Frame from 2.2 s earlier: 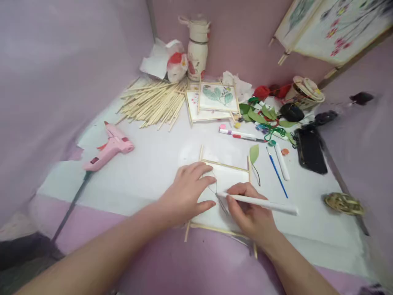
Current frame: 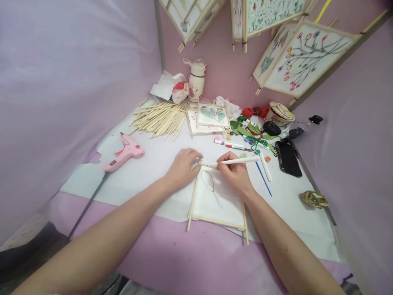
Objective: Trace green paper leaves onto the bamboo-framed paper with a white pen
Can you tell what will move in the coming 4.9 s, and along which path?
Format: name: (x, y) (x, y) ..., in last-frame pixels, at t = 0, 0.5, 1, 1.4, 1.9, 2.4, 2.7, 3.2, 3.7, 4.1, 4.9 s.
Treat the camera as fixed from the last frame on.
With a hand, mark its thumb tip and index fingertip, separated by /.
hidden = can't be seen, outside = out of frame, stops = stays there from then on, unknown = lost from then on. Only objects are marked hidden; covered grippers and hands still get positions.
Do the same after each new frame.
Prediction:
white pen: (237, 161) (230, 167) stops
right hand: (220, 163)/(219, 164) (215, 168)/(215, 170) (214, 169)/(214, 170) (215, 168)/(214, 170) (214, 169)/(213, 171) (214, 169)/(213, 171) (214, 168)/(214, 171) (216, 168)/(216, 171) stops

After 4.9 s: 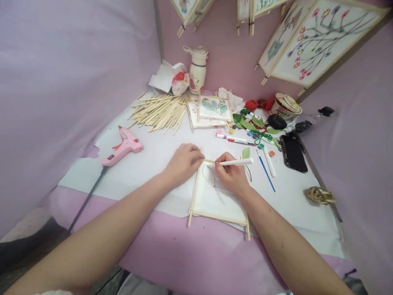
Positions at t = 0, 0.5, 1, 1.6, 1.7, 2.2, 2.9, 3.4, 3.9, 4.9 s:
white pen: (232, 163) (233, 162) (234, 161) (236, 161) (236, 161) (235, 161) (247, 170) (243, 170) (244, 170) (254, 171)
right hand: (218, 164)/(218, 168) (220, 166)/(222, 169) (221, 167)/(222, 170) (222, 166)/(224, 169) (222, 165)/(223, 168) (223, 166)/(224, 170) (228, 171)/(228, 176) (226, 171)/(226, 176) (226, 172)/(227, 178) (234, 167)/(232, 170)

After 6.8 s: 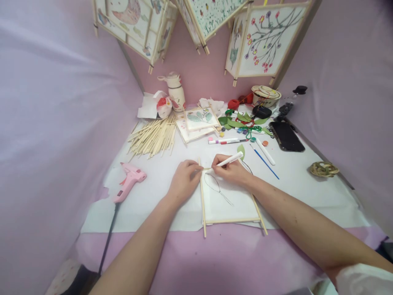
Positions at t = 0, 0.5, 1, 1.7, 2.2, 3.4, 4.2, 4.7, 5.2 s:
white pen: (225, 162) (226, 162) (226, 162) (226, 162) (226, 163) (226, 163) (236, 169) stops
left hand: (200, 173)/(204, 169) (200, 173)/(204, 170) (200, 172)/(205, 170) (200, 172)/(205, 169) (203, 175)/(205, 170) (203, 175)/(205, 170) (205, 178)/(205, 170) (206, 181)/(205, 171) (206, 182)/(204, 171)
right hand: (216, 168)/(216, 170) (217, 170)/(217, 171) (217, 169)/(217, 172) (217, 169)/(217, 170) (218, 170)/(218, 172) (219, 171)/(219, 172) (225, 175)/(224, 177) (223, 177)/(223, 179) (224, 177)/(225, 180)

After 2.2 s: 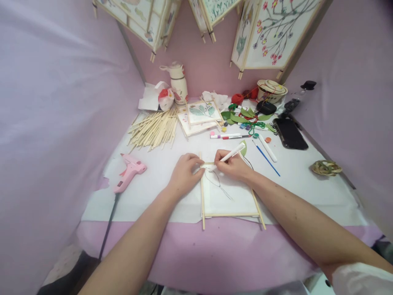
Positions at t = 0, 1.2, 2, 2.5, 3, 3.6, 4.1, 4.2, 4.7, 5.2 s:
white pen: (227, 157) (227, 157) (237, 164) (234, 166) (235, 166) (237, 166) stops
left hand: (203, 168)/(205, 164) (203, 168)/(206, 164) (206, 172)/(205, 164) (207, 175)/(205, 165) (207, 176)/(205, 165) (207, 175)/(205, 164) (207, 175)/(205, 164) (207, 175)/(205, 164) (207, 175)/(205, 164) (201, 170)/(205, 164)
right hand: (218, 164)/(219, 166) (220, 166)/(220, 167) (226, 169)/(225, 171) (223, 172)/(223, 174) (225, 171)/(226, 175) (226, 172)/(227, 175) (227, 173)/(228, 176) (227, 173)/(228, 176) (230, 173)/(231, 176) (226, 171)/(227, 174)

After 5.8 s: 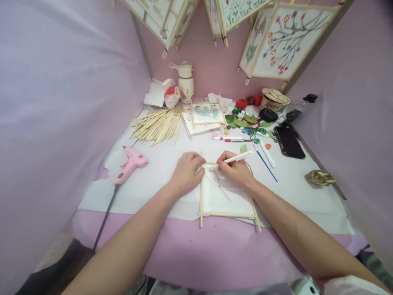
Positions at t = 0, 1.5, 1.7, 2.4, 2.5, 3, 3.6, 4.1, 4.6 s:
white pen: (232, 160) (229, 162) (230, 161) (231, 161) (234, 159) (271, 172) (260, 173) (268, 178) (239, 207)
green paper leaf with stem: (244, 149) (244, 149) (244, 149) (244, 149) (244, 149) (244, 149) (245, 151) (259, 147) (236, 174)
left hand: (202, 168)/(206, 164) (202, 169)/(206, 164) (203, 169)/(206, 164) (203, 168)/(206, 163) (203, 168)/(206, 164) (203, 167)/(206, 164) (201, 166)/(200, 167) (197, 163)/(196, 164) (218, 182)/(223, 181)
right hand: (220, 163)/(220, 166) (218, 164)/(219, 169) (219, 164)/(219, 168) (219, 162)/(219, 167) (221, 160)/(221, 166) (260, 164)/(257, 162) (253, 172)/(253, 168) (260, 172)/(262, 172) (237, 202)/(235, 205)

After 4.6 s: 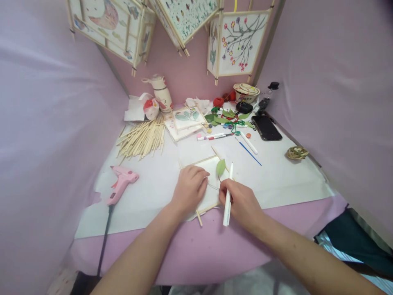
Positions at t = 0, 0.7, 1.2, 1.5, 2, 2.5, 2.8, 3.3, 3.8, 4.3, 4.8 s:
white pen: (228, 197) (236, 160) (234, 165) (234, 165) (240, 161) (242, 163) (244, 165) (237, 180) (230, 190) stops
green paper leaf with stem: (220, 168) (219, 171) (222, 175) (222, 175) (223, 169) (226, 168) (229, 172) (206, 164) (209, 169) (209, 171) (209, 172)
left hand: (205, 179)/(210, 177) (227, 203)/(228, 192) (226, 203)/(229, 200) (227, 204)/(228, 201) (226, 205)/(229, 189) (231, 210)/(236, 193) (220, 194)/(223, 187) (207, 174)/(208, 169) (207, 179)/(213, 173) (202, 177)/(209, 173) (203, 179)/(210, 172)
right hand: (226, 193)/(224, 196) (227, 161)/(228, 158) (223, 165)/(226, 163) (225, 166)/(224, 163) (228, 161)/(230, 157) (228, 162)/(234, 160) (227, 165)/(233, 163) (223, 183)/(227, 178) (227, 188)/(229, 191) (226, 191)/(225, 193) (226, 190)/(226, 193)

